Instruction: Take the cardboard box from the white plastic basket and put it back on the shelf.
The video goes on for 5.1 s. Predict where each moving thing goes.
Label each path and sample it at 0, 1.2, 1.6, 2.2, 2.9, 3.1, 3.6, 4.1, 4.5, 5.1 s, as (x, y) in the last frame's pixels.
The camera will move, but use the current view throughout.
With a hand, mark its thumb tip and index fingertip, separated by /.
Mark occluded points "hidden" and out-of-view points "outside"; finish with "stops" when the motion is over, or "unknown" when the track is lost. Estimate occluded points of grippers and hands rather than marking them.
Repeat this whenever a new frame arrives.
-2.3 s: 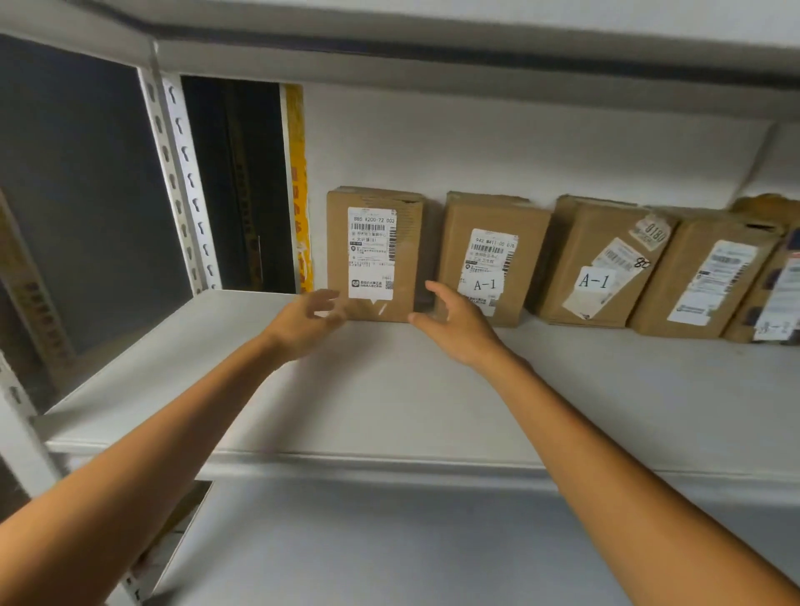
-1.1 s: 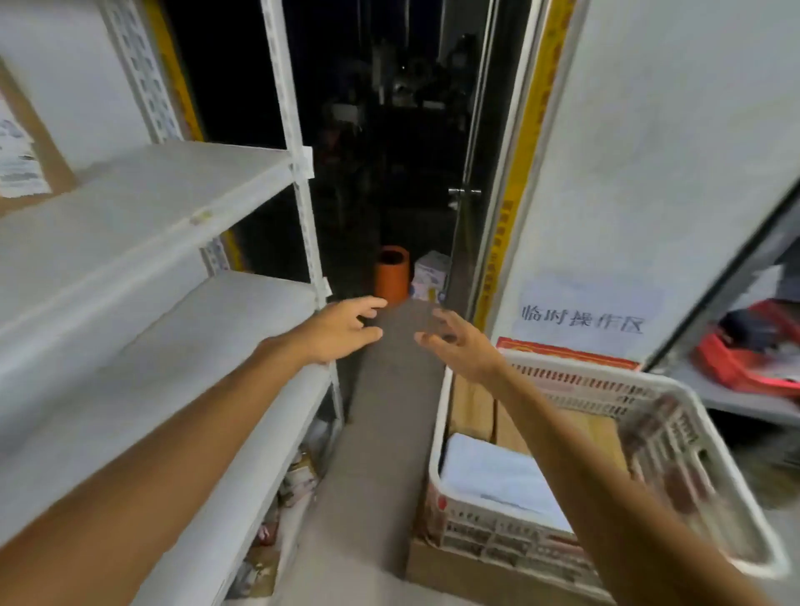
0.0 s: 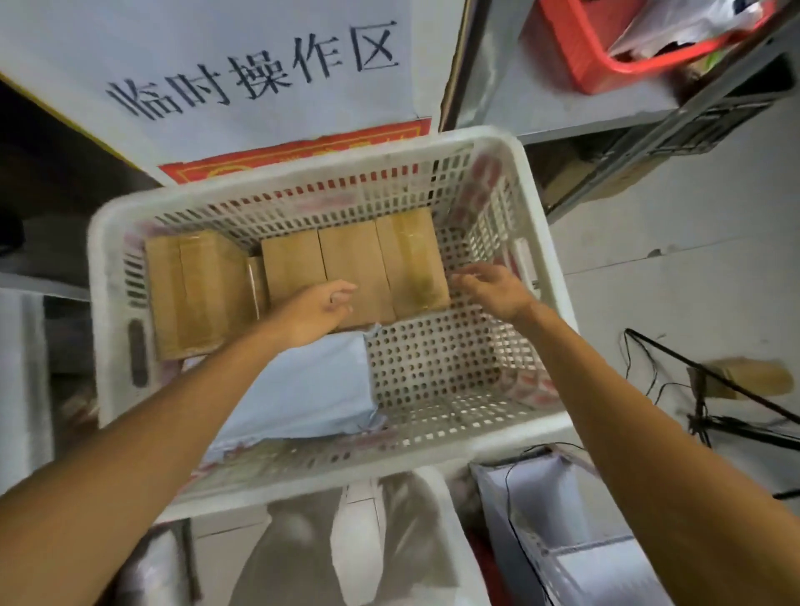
cardboard box with slanted red-marked label: (414, 261) (411, 253) (420, 250) (444, 258) (343, 282) (256, 333) hidden hidden hidden hidden
left hand: (348, 307)/(355, 288) (375, 292)/(389, 265) (383, 297)/(394, 269) (405, 284)/(395, 266) (309, 306)/(307, 270) (212, 344)/(218, 279) unknown
right hand: (452, 276)/(454, 278) (389, 293)/(429, 242) (403, 301)/(441, 246) (445, 284)/(483, 244) (392, 303)/(406, 262) (333, 341)/(345, 295) outside unknown

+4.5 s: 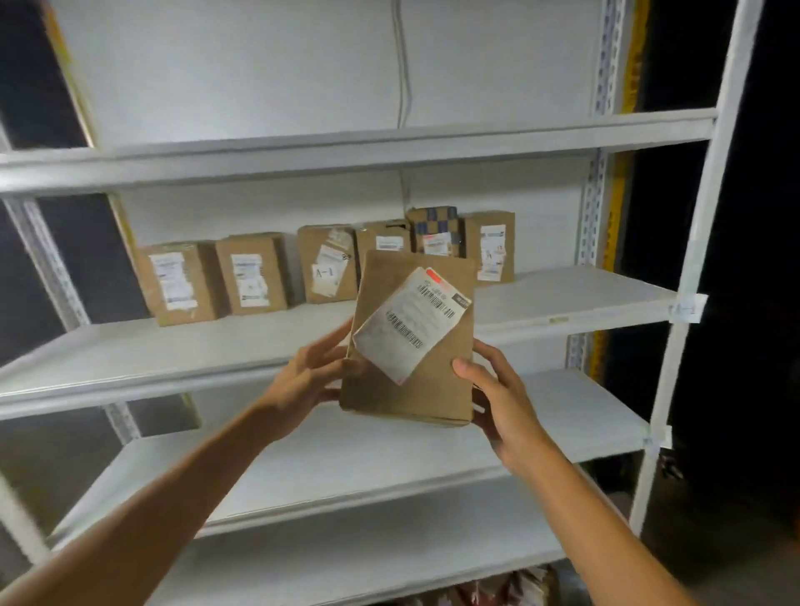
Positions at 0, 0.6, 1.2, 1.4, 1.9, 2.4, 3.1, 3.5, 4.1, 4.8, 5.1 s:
cardboard box with slanted red-marked label: (410, 337) (159, 313) (36, 316) (45, 309) (71, 294) (67, 290) (60, 291) hidden hidden hidden hidden
left hand: (368, 369)/(367, 318) (118, 344)/(136, 301) (34, 341)/(33, 317) (43, 333)/(30, 309) (80, 319)/(64, 299) (79, 318)/(67, 305) (152, 327)/(158, 310) (306, 310)/(317, 291) (596, 436)/(628, 420) outside outside
right hand: (454, 364)/(457, 339) (225, 328)/(238, 307) (85, 327)/(88, 312) (90, 328)/(97, 308) (111, 317)/(126, 313) (116, 322)/(123, 320) (180, 321)/(197, 307) (334, 308)/(365, 291) (628, 469)/(690, 476) outside outside

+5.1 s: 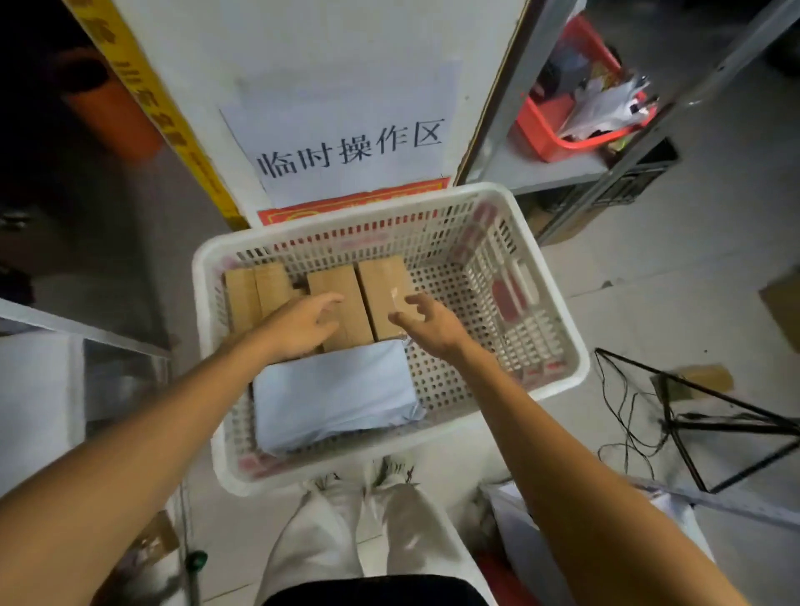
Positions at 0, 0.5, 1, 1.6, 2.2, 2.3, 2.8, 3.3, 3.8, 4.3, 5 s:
cardboard box with A-2 label: (388, 294) (388, 294) (391, 289) (446, 284) (412, 278) (404, 271) (320, 249) (50, 327) hidden hidden hidden
left hand: (338, 320)/(345, 295) (358, 316)/(362, 292) (362, 335)/(367, 310) (410, 299)/(406, 299) (382, 305)/(384, 291) (360, 286)/(368, 285) (294, 302)/(279, 278) (92, 425)/(29, 352) unknown
right hand: (388, 313)/(405, 299) (388, 307)/(402, 285) (373, 322)/(396, 290) (461, 295)/(478, 284) (450, 311)/(445, 287) (448, 302)/(440, 278) (393, 259)/(372, 226) (129, 400)/(160, 223) unknown

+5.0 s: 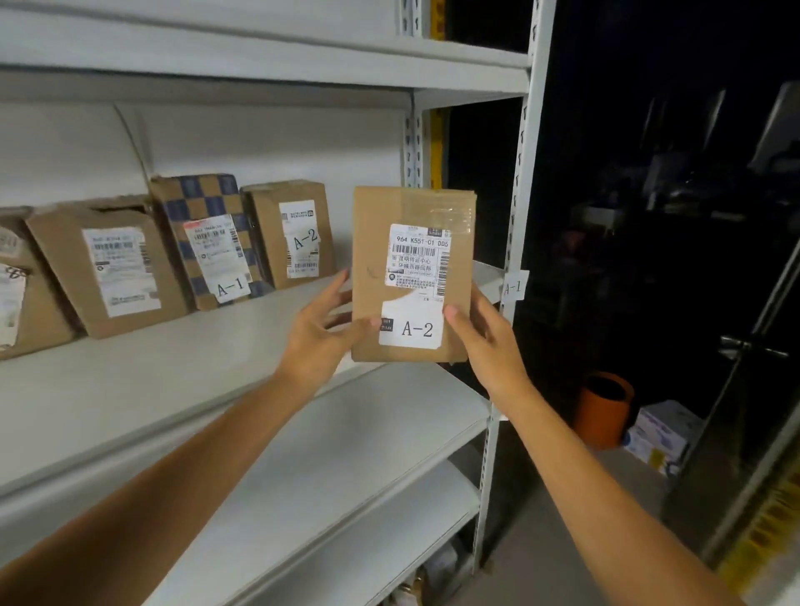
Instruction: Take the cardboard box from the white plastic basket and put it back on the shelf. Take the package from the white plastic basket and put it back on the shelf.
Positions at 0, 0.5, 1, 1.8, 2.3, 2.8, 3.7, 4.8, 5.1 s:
cardboard box with A-2 label: (412, 275) (391, 237) (384, 219) (374, 213) (362, 215) (362, 215) hidden hidden hidden
left hand: (376, 321)/(350, 265) (372, 270)/(367, 239) (370, 256)/(368, 231) (379, 261)/(371, 234) (397, 266)/(403, 245) (466, 339)/(485, 307) outside outside outside
right hand: (445, 312)/(450, 279) (400, 273)/(423, 241) (397, 251)/(409, 245) (392, 236)/(398, 223) (421, 261)/(433, 244) (505, 345)/(543, 324) outside outside outside

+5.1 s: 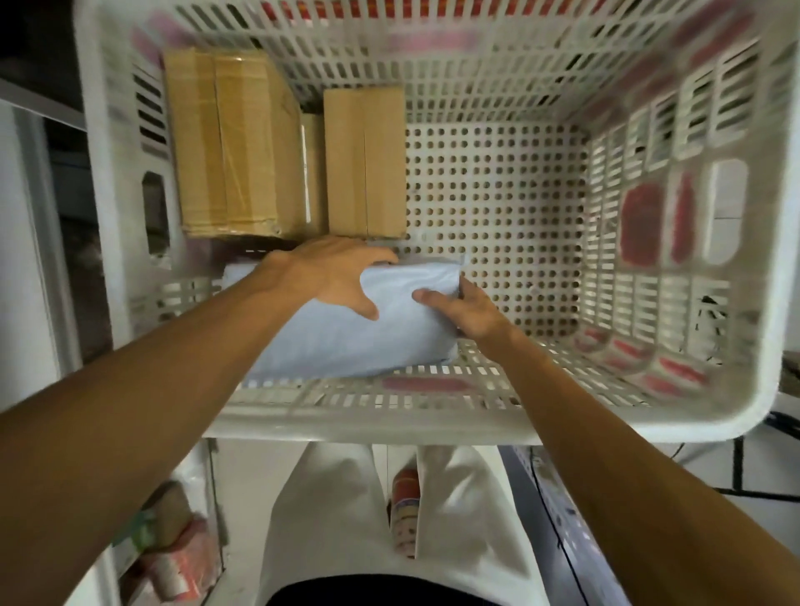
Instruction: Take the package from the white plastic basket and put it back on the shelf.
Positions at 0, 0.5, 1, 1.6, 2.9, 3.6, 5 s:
pale blue plastic mailer package: (344, 320) (346, 331) (343, 327) (361, 300) (404, 298) hidden hidden
left hand: (382, 318)/(398, 264) (369, 330)/(398, 278) (357, 328)/(348, 270) (363, 312)/(367, 238) (294, 378)/(351, 209) unknown
right hand: (414, 292)/(423, 284) (429, 278)/(426, 284) (433, 278)/(435, 284) (451, 251)/(464, 249) (484, 221)/(488, 218) unknown

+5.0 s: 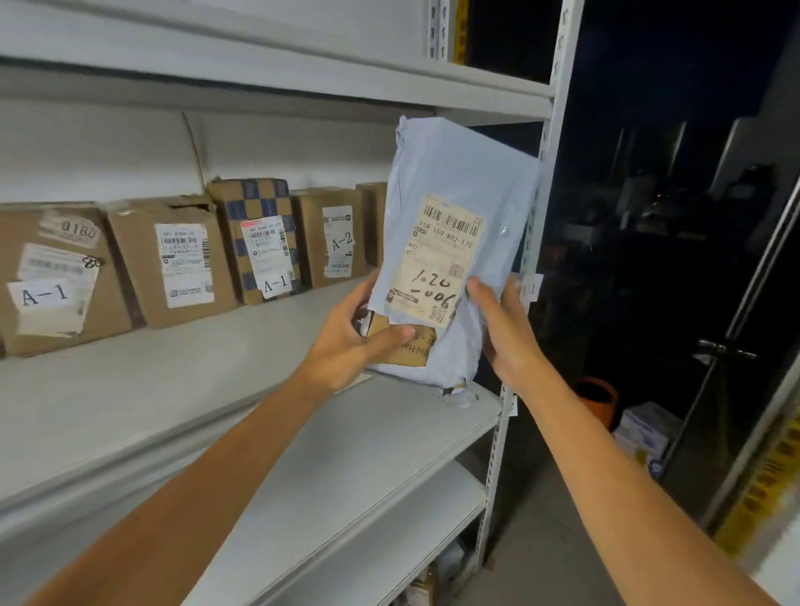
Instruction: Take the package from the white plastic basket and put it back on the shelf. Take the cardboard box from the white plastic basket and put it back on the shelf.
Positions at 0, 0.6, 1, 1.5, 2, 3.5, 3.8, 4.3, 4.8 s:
pale blue plastic mailer package: (448, 254) (392, 228) (362, 225) (335, 218) (344, 215) (282, 228) (282, 228) hidden hidden
left hand: (409, 335)/(393, 279) (363, 264)/(348, 241) (352, 271)/(336, 238) (326, 275)/(307, 231) (337, 267)/(311, 235) (361, 336)/(360, 297) (520, 414)/(524, 358) outside outside
right hand: (465, 279)/(475, 257) (408, 248)/(415, 230) (385, 238)/(380, 226) (360, 247)/(358, 234) (363, 254)/(367, 231) (389, 333)/(415, 293) (544, 432)/(583, 383) outside outside

